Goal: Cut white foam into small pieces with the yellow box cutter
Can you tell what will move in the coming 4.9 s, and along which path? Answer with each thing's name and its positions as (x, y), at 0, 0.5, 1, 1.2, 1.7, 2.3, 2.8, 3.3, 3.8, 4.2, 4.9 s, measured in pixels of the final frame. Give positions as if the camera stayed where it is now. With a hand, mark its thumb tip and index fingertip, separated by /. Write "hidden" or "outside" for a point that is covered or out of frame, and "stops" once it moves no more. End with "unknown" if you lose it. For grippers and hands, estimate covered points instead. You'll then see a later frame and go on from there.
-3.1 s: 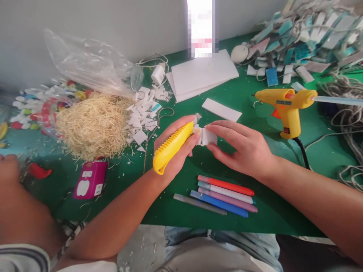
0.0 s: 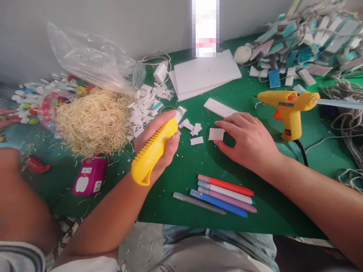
yellow box cutter: (156, 149) (144, 151) (159, 155) (185, 155) (193, 155) (181, 148) (187, 149) (196, 154) (207, 164) (206, 163) (202, 160)
left hand: (176, 137)/(174, 112) (163, 145)/(168, 117) (182, 140)/(180, 121) (206, 146)/(209, 131) (214, 148)/(214, 135) (206, 139)/(202, 126) (207, 141)/(204, 131) (212, 148)/(215, 137) (217, 155)/(219, 142) (215, 153)/(218, 142) (213, 154)/(218, 141)
right hand: (216, 136)/(215, 124) (217, 137)/(213, 127) (218, 139)/(219, 133) (216, 139)/(218, 136) (217, 139)/(219, 137) (218, 132)/(217, 125) (216, 138)/(218, 133) stops

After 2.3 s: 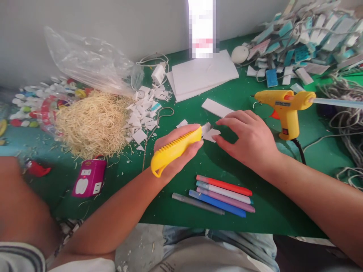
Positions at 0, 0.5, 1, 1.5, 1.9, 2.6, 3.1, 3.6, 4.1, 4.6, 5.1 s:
yellow box cutter: (178, 149) (184, 150) (193, 155) (204, 164) (204, 164) (199, 161) (202, 162) (201, 159) (198, 156) (198, 155) (196, 162)
left hand: (203, 140)/(199, 127) (204, 142)/(201, 132) (209, 149)/(212, 138) (214, 155)/(216, 143) (213, 154)/(216, 142) (211, 155)/(216, 141) (212, 153)/(216, 139) (212, 148)/(218, 137) (208, 145)/(216, 134) (212, 142)/(217, 132) (207, 146)/(217, 139)
right hand: (215, 133)/(215, 125) (214, 139)/(216, 134) (215, 138)/(217, 135) (218, 137)/(217, 135) (219, 137)/(217, 135) (216, 138)/(217, 135) (217, 137)/(217, 136) (215, 138)/(217, 135) (214, 138)/(217, 136) (215, 137)/(217, 136) (213, 139)/(217, 140)

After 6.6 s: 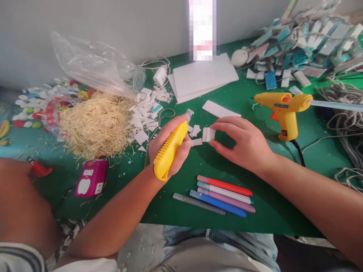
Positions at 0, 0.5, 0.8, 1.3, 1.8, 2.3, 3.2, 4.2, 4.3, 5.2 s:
yellow box cutter: (172, 148) (189, 155) (190, 155) (198, 161) (196, 156) (190, 165) (192, 155) (195, 155) (195, 155) (176, 143)
left hand: (190, 141)/(188, 116) (204, 147)/(209, 133) (206, 147)/(211, 135) (214, 148)/(214, 141) (210, 140)/(216, 137) (204, 148)/(211, 146) (211, 141)/(213, 134) (212, 142)/(216, 135) (211, 141)/(216, 136) (200, 132)/(194, 117)
right hand: (212, 139)/(208, 130) (215, 141)/(214, 135) (214, 140)/(214, 135) (213, 141)/(214, 139) (215, 139)/(215, 139) (212, 142)/(215, 140) (213, 141)/(216, 138) (215, 140)/(216, 139) (215, 140)/(215, 140) (210, 143)/(204, 132)

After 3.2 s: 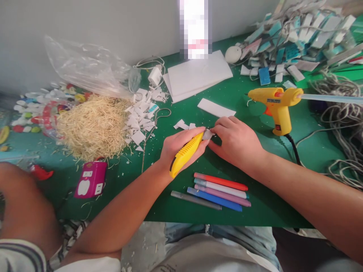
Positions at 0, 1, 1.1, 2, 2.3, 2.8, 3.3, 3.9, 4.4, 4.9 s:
yellow box cutter: (187, 153) (190, 153) (190, 153) (171, 141) (172, 142) (175, 144) (183, 144) (141, 130) (133, 133) (139, 132)
small white foam square: hidden hidden hidden (192, 134) (194, 135) (189, 130) (189, 130) (185, 138) stops
left hand: (206, 139)/(207, 132) (207, 139)/(210, 133) (206, 139)/(211, 134) (194, 130)/(188, 115) (195, 131)/(191, 116) (186, 131)/(188, 118) (180, 132)/(186, 120) (157, 116)/(154, 100) (141, 115)/(157, 115) (146, 116)/(146, 116)
right hand: (209, 138)/(212, 136) (211, 138)/(212, 136) (210, 137)/(211, 137) (204, 141)/(199, 130) (200, 140)/(198, 126) (210, 133)/(203, 127) (214, 130)/(204, 130) (210, 134)/(204, 126) (210, 136)/(200, 128) (208, 138)/(200, 132)

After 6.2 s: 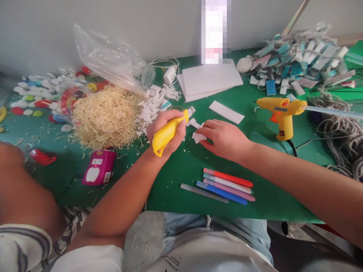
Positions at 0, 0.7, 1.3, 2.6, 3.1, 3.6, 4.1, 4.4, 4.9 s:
yellow box cutter: (170, 131) (172, 132) (172, 132) (166, 114) (163, 102) (161, 109) (180, 111) (183, 113) (182, 115)
white foam piece: (200, 137) hidden hidden (219, 128) (219, 128) (219, 128) (219, 128) (220, 129) (224, 130)
small white foam offcut: hidden (202, 127) hidden (213, 99) stops
left hand: (184, 120)/(182, 116) (186, 121)/(184, 116) (185, 120)/(185, 117) (178, 106)/(171, 99) (151, 96)/(167, 92) (152, 97)/(166, 96) (185, 115)/(183, 104) (179, 121)/(187, 115) (184, 124)/(188, 121)
right hand: (203, 139)/(197, 136) (201, 133)/(198, 123) (199, 129)/(197, 124) (227, 130)/(220, 126) (228, 130)/(220, 128) (229, 130)/(221, 128) (225, 133)/(219, 124) (222, 131)/(213, 125) (225, 132)/(218, 126)

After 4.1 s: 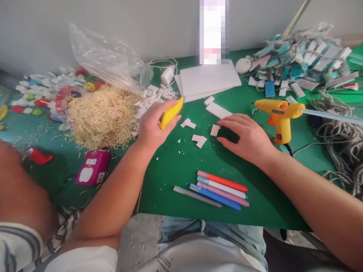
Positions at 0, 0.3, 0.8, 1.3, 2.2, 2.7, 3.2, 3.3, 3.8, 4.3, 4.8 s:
red marker: (223, 181) (223, 181) (223, 181) (223, 181) (223, 181) (223, 181) (223, 181) (223, 181) (223, 181) (217, 170) (218, 166)
left hand: (178, 116)/(177, 105) (174, 122)/(182, 117) (179, 126)/(183, 122) (193, 133)/(196, 133) (206, 146)/(198, 140) (202, 144)/(201, 144) (202, 144)/(202, 141) (202, 144)/(203, 141) (198, 143)/(208, 126) stops
right hand: (220, 135)/(214, 126) (217, 134)/(208, 127) (221, 135)/(213, 128) (211, 141)/(200, 132) (209, 140)/(198, 127) (210, 140)/(207, 142) (209, 141)/(208, 145) (209, 141)/(208, 146) (209, 150)/(208, 150) (211, 165)/(215, 170) (211, 179)/(220, 184)

